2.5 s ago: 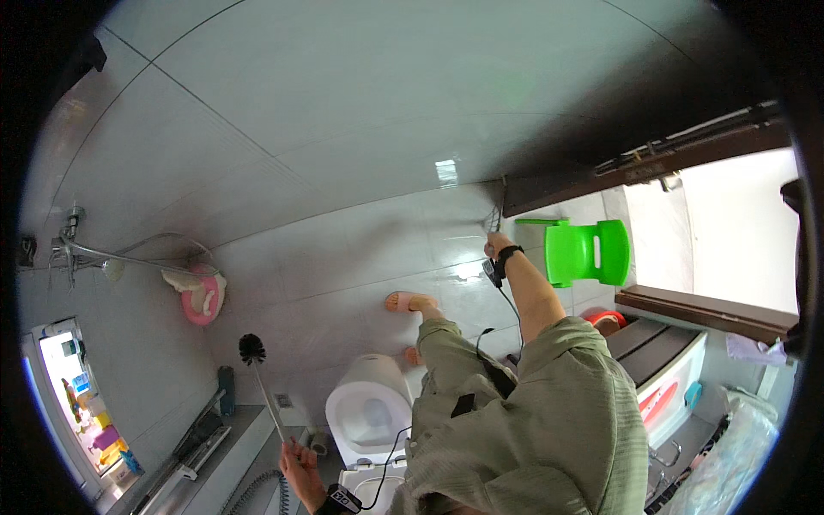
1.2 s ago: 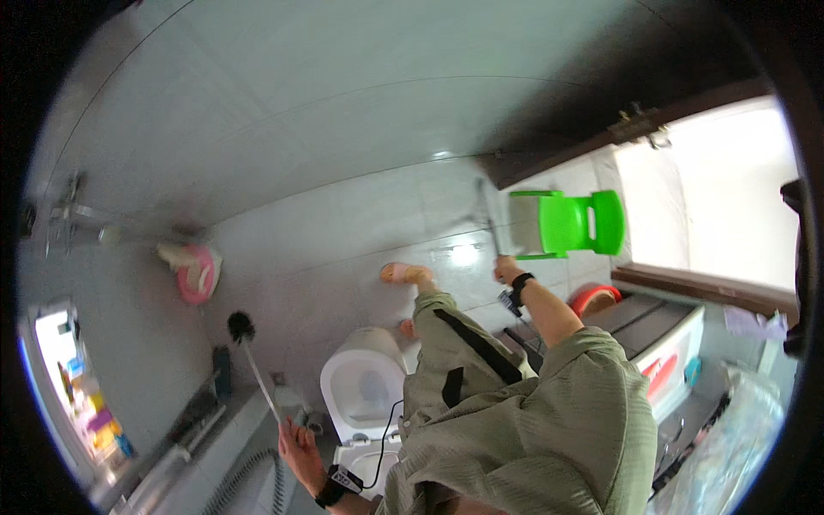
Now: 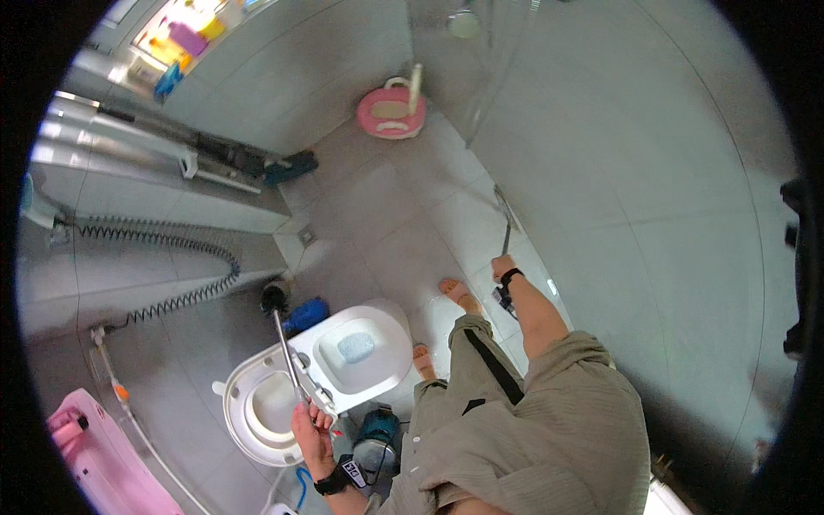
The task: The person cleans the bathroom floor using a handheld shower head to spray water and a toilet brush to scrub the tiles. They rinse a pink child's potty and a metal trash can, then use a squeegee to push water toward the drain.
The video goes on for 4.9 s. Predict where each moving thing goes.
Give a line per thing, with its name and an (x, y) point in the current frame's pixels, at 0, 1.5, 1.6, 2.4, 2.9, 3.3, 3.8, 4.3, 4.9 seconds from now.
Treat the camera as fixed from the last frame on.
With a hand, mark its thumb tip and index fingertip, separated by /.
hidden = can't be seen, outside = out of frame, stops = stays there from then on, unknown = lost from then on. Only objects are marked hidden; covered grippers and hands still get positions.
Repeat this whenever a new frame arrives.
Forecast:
black-bristled toilet brush: (285, 345) (292, 370) (295, 371) (299, 386) (299, 350) (311, 320) (331, 340) (340, 362) (347, 377)
long-handled floor squeegee: (509, 225) (422, 204) (451, 201) (378, 233) (429, 162) (336, 209) (423, 280) (396, 241) (435, 316)
left hand: (300, 405)/(310, 402) (330, 416)/(339, 409) (332, 415)/(341, 408) (334, 426)/(343, 419) (342, 386)/(350, 380) (360, 347)/(369, 338) (394, 359)/(401, 349) (405, 378)/(411, 365) (411, 383)/(416, 373)
right hand: (487, 277)/(491, 277) (441, 234)/(443, 234) (458, 229)/(461, 231) (414, 237)/(422, 239) (411, 209)/(413, 208) (365, 239)/(366, 239) (458, 240)/(460, 238) (404, 199)/(407, 199) (458, 265)/(458, 266)

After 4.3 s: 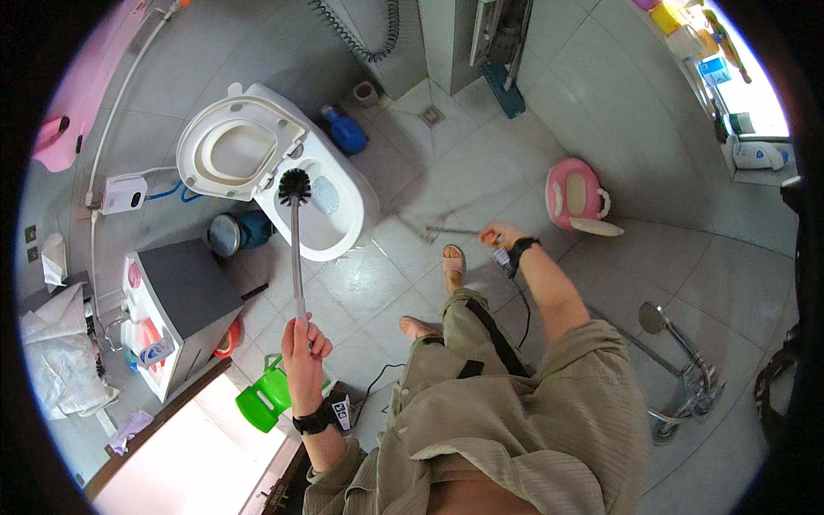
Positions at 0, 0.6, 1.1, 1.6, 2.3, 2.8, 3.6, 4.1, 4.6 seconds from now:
black-bristled toilet brush: (295, 248) (283, 257) (290, 240) (280, 216) (289, 176) (300, 142) (290, 134) (323, 101) (356, 82)
long-handled floor squeegee: (438, 230) (369, 285) (400, 249) (430, 180) (423, 158) (462, 233) (430, 194) (425, 149) (533, 251)
left hand: (299, 320)/(312, 320) (296, 326)/(307, 324) (294, 313)/(307, 312) (289, 291)/(302, 288) (280, 244)/(292, 246) (269, 198)/(280, 203) (247, 191)/(257, 196) (270, 151)/(280, 159) (301, 131)/(309, 140)
right hand: (482, 233)/(482, 236) (422, 299)/(421, 299) (452, 252)/(455, 255) (478, 171)/(481, 176) (477, 167)/(477, 172) (476, 285)/(471, 290) (370, 182)/(365, 179) (385, 181)/(380, 182) (486, 247)/(487, 249)

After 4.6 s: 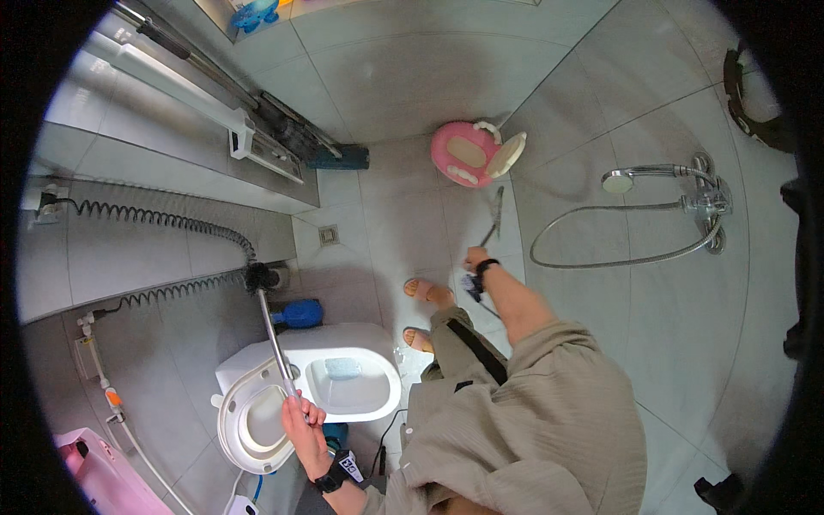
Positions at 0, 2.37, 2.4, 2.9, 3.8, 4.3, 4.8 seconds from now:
black-bristled toilet brush: (270, 331) (275, 352) (274, 352) (273, 371) (258, 373) (280, 395) (279, 360)
long-handled floor squeegee: (494, 227) (377, 226) (371, 229) (368, 208) (352, 231) (336, 264) (489, 245)
left hand: (290, 399)/(300, 394) (306, 410)/(315, 404) (306, 410)/(315, 405) (308, 419)/(316, 413) (298, 423)/(307, 417) (322, 441)/(331, 436) (314, 416)/(322, 409)
right hand: (467, 266)/(469, 266) (398, 282)/(400, 276) (396, 285)/(397, 281) (399, 264)/(401, 258) (408, 247)/(412, 247) (362, 308)/(358, 304) (497, 279)/(490, 275)

